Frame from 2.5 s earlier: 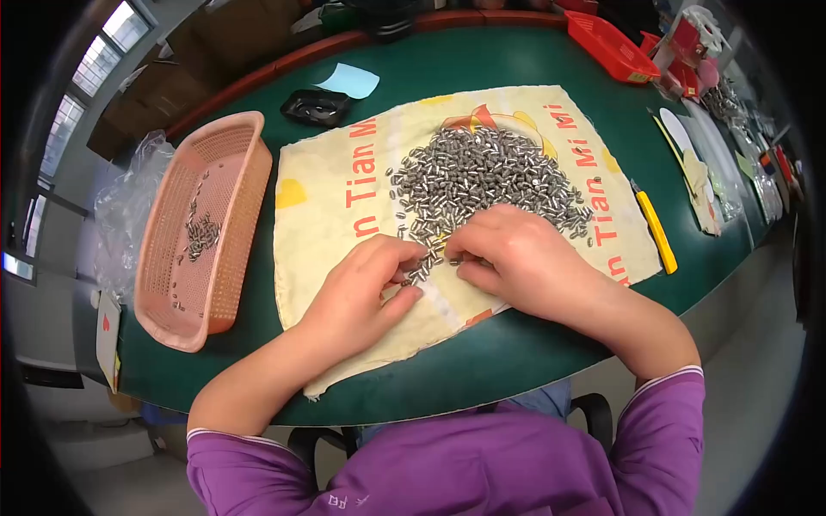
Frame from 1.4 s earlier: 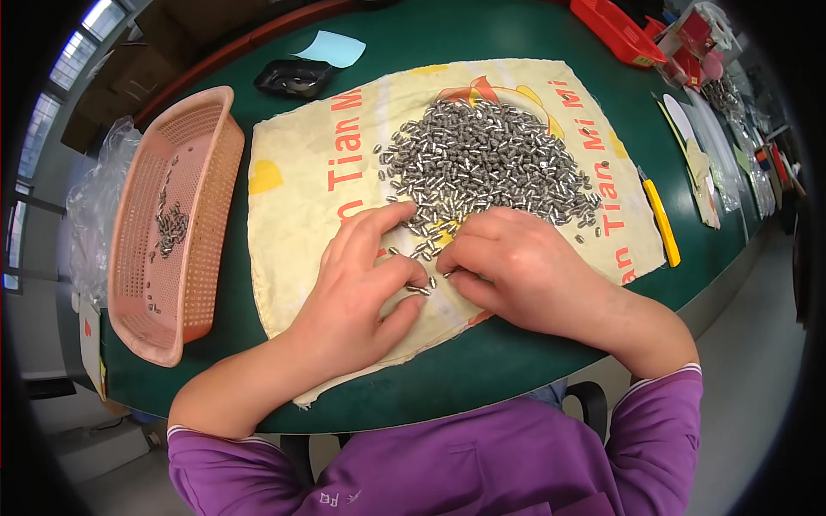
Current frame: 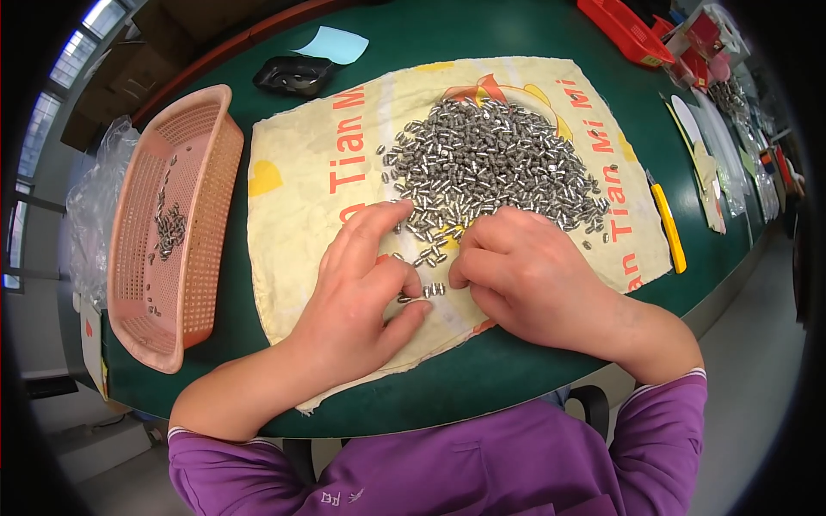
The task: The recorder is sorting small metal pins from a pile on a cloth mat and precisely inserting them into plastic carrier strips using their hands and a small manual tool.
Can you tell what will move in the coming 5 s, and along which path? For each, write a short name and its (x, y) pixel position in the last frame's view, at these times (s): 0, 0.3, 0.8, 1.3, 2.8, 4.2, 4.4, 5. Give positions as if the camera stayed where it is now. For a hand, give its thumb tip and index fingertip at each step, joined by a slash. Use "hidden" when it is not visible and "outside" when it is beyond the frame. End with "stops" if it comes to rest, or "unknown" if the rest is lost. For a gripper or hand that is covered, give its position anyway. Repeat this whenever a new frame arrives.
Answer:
yellow utility knife: (669, 226) (669, 226) (669, 226) (669, 226) (669, 226) (457, 330) hidden hidden
right hand: (479, 280)/(467, 278) (481, 277)/(472, 278) (486, 276)/(477, 277) (482, 279)/(467, 284) (483, 242)/(470, 244) (471, 344)/(465, 318) (466, 355)/(448, 321) (441, 359)/(425, 331)

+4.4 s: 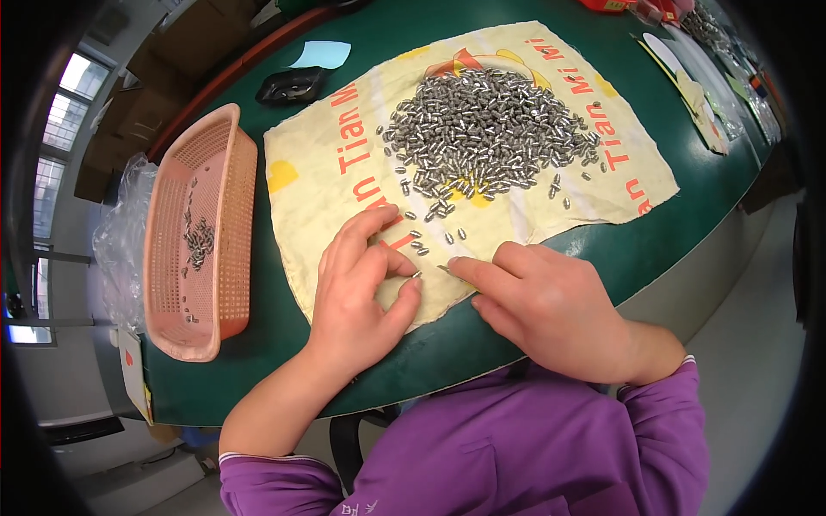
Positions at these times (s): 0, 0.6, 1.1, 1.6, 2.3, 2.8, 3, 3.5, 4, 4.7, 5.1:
left hand: (411, 284)/(400, 273) (410, 285)/(398, 283) (409, 285)/(401, 285) (411, 289)/(400, 290) (407, 295)/(397, 293) (406, 295)/(396, 296) (406, 296)/(396, 297) (407, 297)/(397, 296) (405, 298)/(395, 296) (402, 298)/(392, 294) (404, 296)/(396, 288)
right hand: (492, 302)/(467, 267) (468, 309)/(446, 280) (469, 316)/(453, 293) (474, 312)/(460, 290) (459, 323)/(447, 302) (460, 323)/(445, 292) (459, 324)/(448, 303) (461, 323)/(447, 294) (469, 316)/(454, 293) (459, 323)/(452, 303) (461, 321)/(452, 301)

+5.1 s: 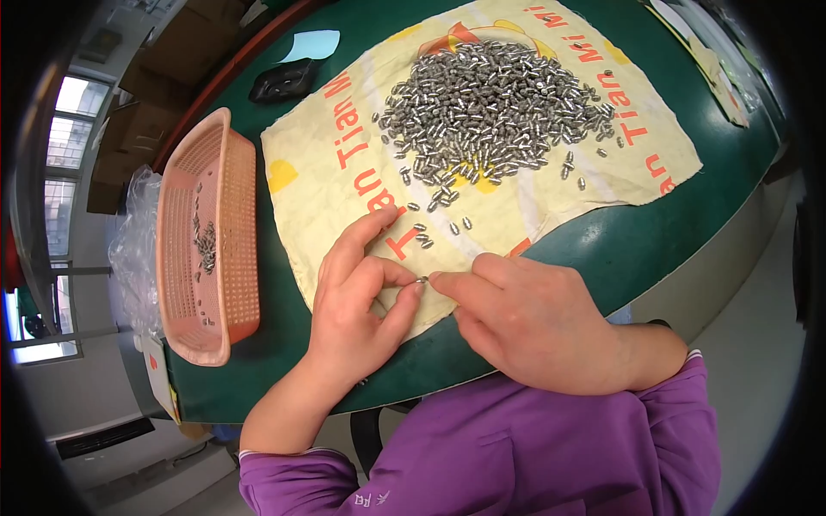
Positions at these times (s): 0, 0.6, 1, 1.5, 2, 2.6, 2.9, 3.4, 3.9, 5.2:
yellow utility knife: hidden hidden hidden hidden hidden hidden hidden hidden (622, 199) (702, 153)
left hand: (413, 288)/(403, 281) (410, 288)/(404, 280) (412, 289)/(402, 285) (413, 288)/(401, 285) (414, 287)/(402, 285) (413, 290)/(404, 283) (415, 289)/(405, 285) (413, 286)/(403, 287) (409, 285)/(405, 275) (437, 253)/(430, 235)
right hand: (471, 315)/(459, 295) (473, 316)/(462, 293) (469, 317)/(441, 283) (472, 312)/(455, 286) (484, 298)/(467, 269) (476, 319)/(457, 286) (474, 322)/(459, 298) (483, 317)/(465, 297) (618, 216)/(615, 168) (476, 235)/(475, 227)

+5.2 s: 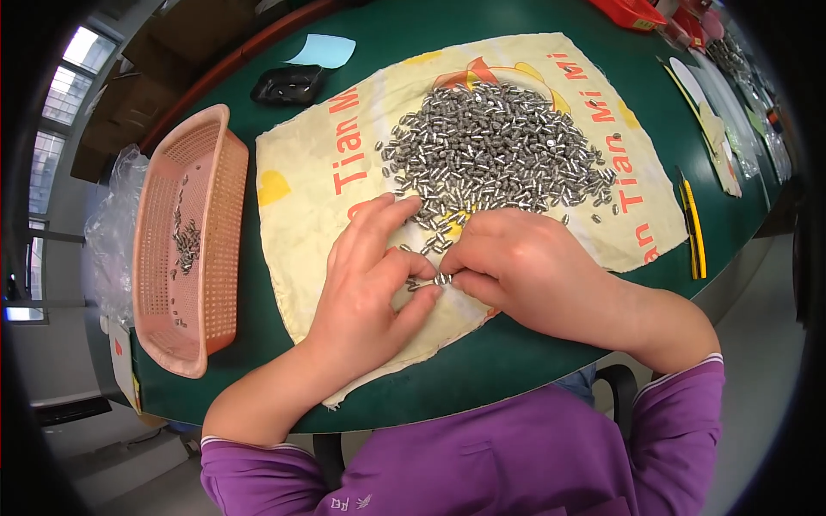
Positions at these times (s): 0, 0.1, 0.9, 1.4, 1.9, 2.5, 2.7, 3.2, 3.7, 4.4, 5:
small bunch of metal pins: (441, 279) (444, 284) (447, 296) (441, 297) (451, 306) (451, 304) (450, 304) (477, 257) (511, 191) hidden hidden
left hand: (422, 291)/(418, 274) (419, 294)/(420, 279) (418, 307)/(415, 295) (424, 308)/(424, 293) (426, 317)/(430, 305) (429, 316)/(430, 297) (425, 313)/(430, 279) (398, 288)/(417, 251) (406, 301)/(427, 267) (183, 240)/(193, 220) (406, 289)/(422, 253)
right hand: (465, 282)/(465, 275) (466, 287)/(466, 277) (480, 296)/(473, 287) (463, 304)/(467, 290) (462, 315)/(462, 297) (468, 317)/(468, 294) (464, 320)/(458, 290) (458, 313)/(452, 297) (520, 173)/(482, 189) (469, 210)/(459, 199) (458, 258)/(451, 246)

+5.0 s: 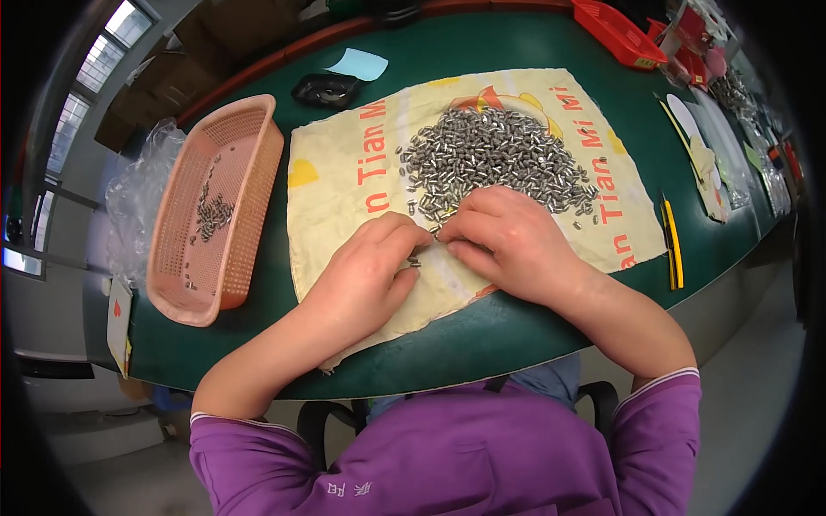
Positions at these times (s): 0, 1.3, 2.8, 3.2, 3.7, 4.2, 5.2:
left hand: (408, 272)/(426, 241) (410, 297)/(415, 240) (397, 295)/(395, 279) (400, 294)/(399, 279) (408, 290)/(406, 270) (407, 298)/(404, 279) (403, 298)/(409, 282)
right hand: (455, 249)/(450, 236) (442, 282)/(442, 264) (444, 276)/(449, 267) (449, 271)/(456, 267) (435, 282)/(436, 269) (431, 288)/(430, 276) (430, 294)/(429, 285)

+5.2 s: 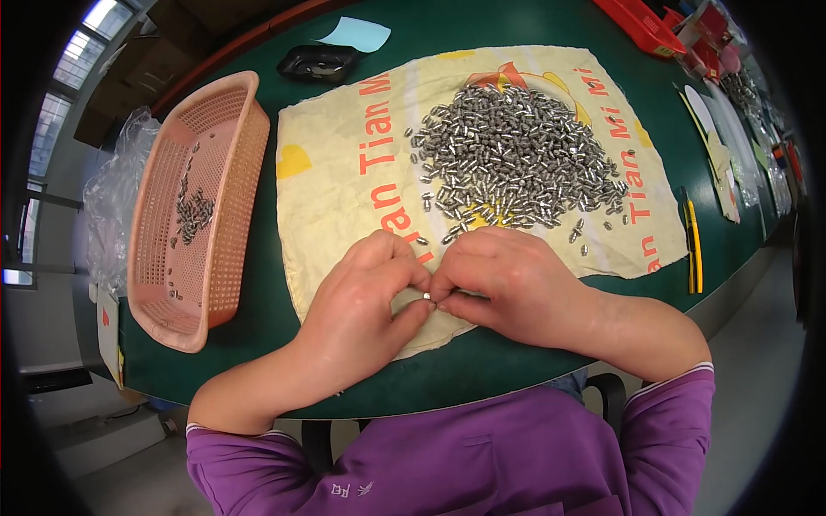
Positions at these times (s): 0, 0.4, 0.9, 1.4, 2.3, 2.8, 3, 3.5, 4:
left hand: (416, 305)/(422, 289) (419, 309)/(422, 290) (418, 309)/(424, 282) (423, 313)/(428, 244) (422, 302)/(436, 238) (419, 306)/(433, 244) (418, 309)/(433, 244) (416, 311)/(430, 246) (423, 294)/(434, 280)
right hand: (447, 302)/(447, 293) (452, 298)/(452, 284) (459, 294)/(461, 282) (453, 300)/(446, 284) (458, 292)/(458, 278) unknown

